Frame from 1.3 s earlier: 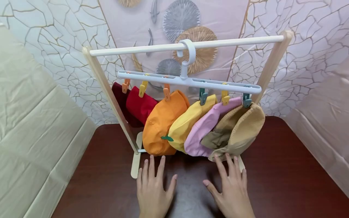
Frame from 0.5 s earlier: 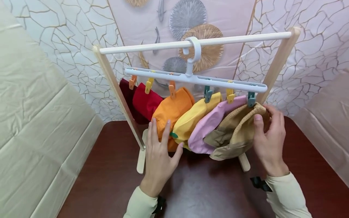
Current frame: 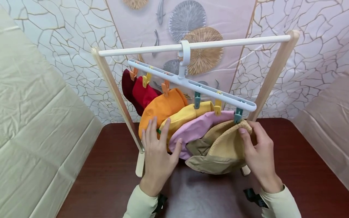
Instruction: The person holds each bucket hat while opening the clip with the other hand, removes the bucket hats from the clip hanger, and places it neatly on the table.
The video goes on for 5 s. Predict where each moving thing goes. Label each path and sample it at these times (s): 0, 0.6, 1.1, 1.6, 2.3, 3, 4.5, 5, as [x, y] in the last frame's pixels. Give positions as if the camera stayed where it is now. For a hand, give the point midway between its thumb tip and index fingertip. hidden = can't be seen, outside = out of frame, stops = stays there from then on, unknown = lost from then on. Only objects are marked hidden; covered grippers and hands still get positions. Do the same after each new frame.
beige bucket hat: [224, 148] [216, 154] [213, 158] [213, 158] [219, 161] [235, 157] hidden hidden
pale blue clip hanger: [182, 81] [172, 81] [171, 80] [172, 81] [167, 81] [175, 82] stops
pink bucket hat: [192, 130] [192, 130] [192, 130] [192, 130] [192, 130] [192, 130] [192, 130] [211, 129]
left hand: [180, 129] [217, 124] [224, 117] [227, 118] [225, 117] [224, 151] [193, 136] [191, 115]
right hand: [242, 126] [226, 129] [225, 128] [224, 133] [227, 139] [252, 133] unknown

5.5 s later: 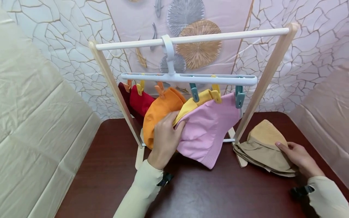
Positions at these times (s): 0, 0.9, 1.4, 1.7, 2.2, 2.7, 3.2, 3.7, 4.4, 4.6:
maroon bucket hat: [126, 99] [126, 99] [126, 99] [126, 99] hidden hidden hidden hidden [141, 139] [148, 150]
pale blue clip hanger: [173, 78] [173, 78] [173, 78] [173, 78] [180, 77] [191, 75] [193, 76] [197, 71] [196, 74] [198, 75]
pink bucket hat: [207, 130] [208, 136] [205, 137] [206, 141] [213, 135] [223, 121] [221, 115] [227, 95] [222, 88] [222, 88]
left hand: [188, 116] [187, 119] [187, 118] [171, 108] [144, 80] [158, 87] [152, 88] [153, 94] [153, 130] [158, 139]

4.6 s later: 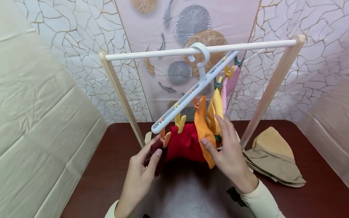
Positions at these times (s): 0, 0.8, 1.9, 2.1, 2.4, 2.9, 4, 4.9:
maroon bucket hat: [155, 151] [187, 182] [225, 156] [224, 156] [223, 153] [214, 146] [216, 151] [214, 156]
pale blue clip hanger: [203, 82] [200, 91] [196, 80] [196, 79] [183, 82] [170, 81] [165, 82] [165, 82]
left hand: [164, 142] [195, 178] [190, 93] [182, 75] [174, 79] [164, 78] [225, 112] [224, 113]
right hand: [211, 127] [196, 164] [243, 134] [242, 130] [242, 122] [237, 120] [228, 128] [225, 135]

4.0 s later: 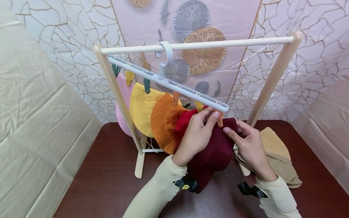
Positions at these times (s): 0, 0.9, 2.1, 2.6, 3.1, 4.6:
maroon bucket hat: [214, 151] [212, 156] [274, 147] [270, 156] [265, 164] [269, 160]
left hand: [224, 111] [223, 112] [218, 114] [219, 117] [220, 119] [207, 125]
right hand: [226, 127] [223, 135] [298, 123] [288, 132] [279, 138] [228, 124]

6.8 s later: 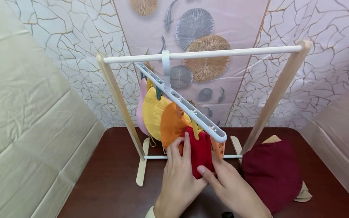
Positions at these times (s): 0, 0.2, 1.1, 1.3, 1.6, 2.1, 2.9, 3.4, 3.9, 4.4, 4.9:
red bucket hat: [200, 153] [199, 152] [196, 152] [198, 158] [202, 166] [201, 160] [204, 170] [212, 168] [219, 164] [225, 163] [226, 162]
left hand: [203, 151] [203, 150] [197, 148] [197, 147] [203, 146] [197, 123] [208, 114] [206, 116] [203, 152] [204, 165] [211, 174]
right hand: [201, 154] [200, 156] [202, 157] [205, 148] [207, 142] [212, 138] [210, 137] [220, 139] [234, 136] [244, 127] [232, 124]

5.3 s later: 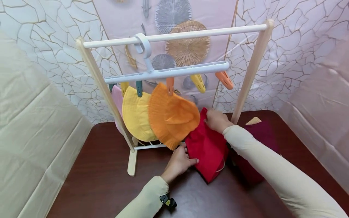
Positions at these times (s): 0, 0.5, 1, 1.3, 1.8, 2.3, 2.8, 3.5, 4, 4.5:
red bucket hat: [207, 147] [205, 151] [205, 152] [204, 152] [199, 149] stops
pale blue clip hanger: [152, 74] [152, 74] [152, 74] [152, 74] [152, 74] [152, 78] [150, 80] [153, 86] [153, 82] [160, 79]
left hand: [198, 153] [205, 161] [206, 169] [206, 170] [176, 135] [147, 78] [153, 79] [151, 112] [109, 105] [106, 92]
right hand: [210, 117] [203, 133] [201, 137] [201, 135] [205, 105] [223, 76] [210, 86] [155, 135] [193, 84] [207, 62]

